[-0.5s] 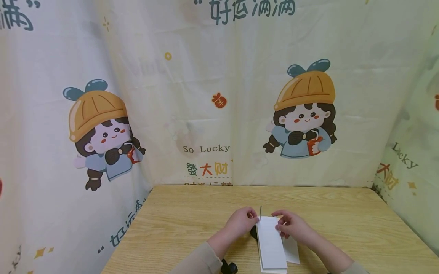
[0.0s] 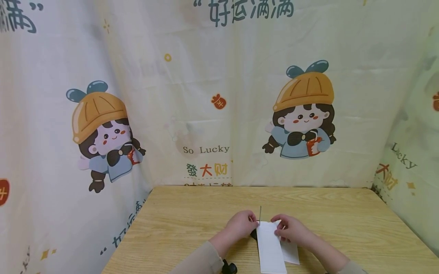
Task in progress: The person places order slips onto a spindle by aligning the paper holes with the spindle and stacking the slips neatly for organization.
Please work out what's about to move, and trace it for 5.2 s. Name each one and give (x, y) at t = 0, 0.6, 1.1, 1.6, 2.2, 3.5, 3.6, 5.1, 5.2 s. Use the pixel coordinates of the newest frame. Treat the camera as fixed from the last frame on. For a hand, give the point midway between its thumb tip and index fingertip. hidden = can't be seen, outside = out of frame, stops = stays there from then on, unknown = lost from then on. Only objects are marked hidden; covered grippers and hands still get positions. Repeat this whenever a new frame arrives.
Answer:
white lined order slip: (290, 250) (290, 250) (290, 250) (290, 250) (290, 250) (287, 242) (287, 242) (292, 225) (291, 222)
right hand: (273, 231) (273, 234) (274, 232) (282, 232) (291, 231) (291, 234) (291, 233) (298, 209) (299, 208)

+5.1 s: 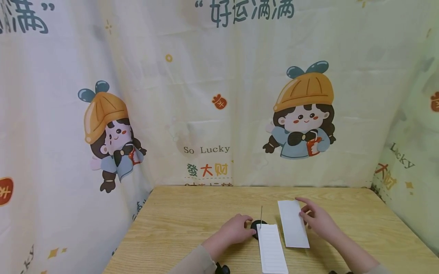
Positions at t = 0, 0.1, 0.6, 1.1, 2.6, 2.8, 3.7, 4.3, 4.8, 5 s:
white lined order slip: (294, 224) (293, 222) (290, 222) (286, 221) (273, 226) stops
left hand: (255, 229) (255, 229) (254, 218) (256, 212) (263, 208) stops
right hand: (299, 209) (299, 207) (296, 206) (292, 204) (279, 209) stops

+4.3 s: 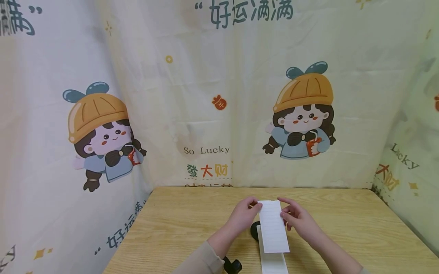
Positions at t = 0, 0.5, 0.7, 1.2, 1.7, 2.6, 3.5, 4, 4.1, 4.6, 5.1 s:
white lined order slip: (274, 226) (274, 226) (275, 226) (273, 225) (273, 225) (273, 230) (274, 233) (272, 239) (272, 241) (273, 247) (273, 249)
left hand: (263, 208) (263, 207) (264, 207) (263, 206) (262, 206) (261, 210) (260, 214) (260, 220) (260, 222) (260, 228) (259, 230)
right hand: (280, 208) (281, 209) (281, 208) (280, 208) (280, 208) (279, 212) (277, 214) (275, 222) (276, 224) (276, 230) (276, 232)

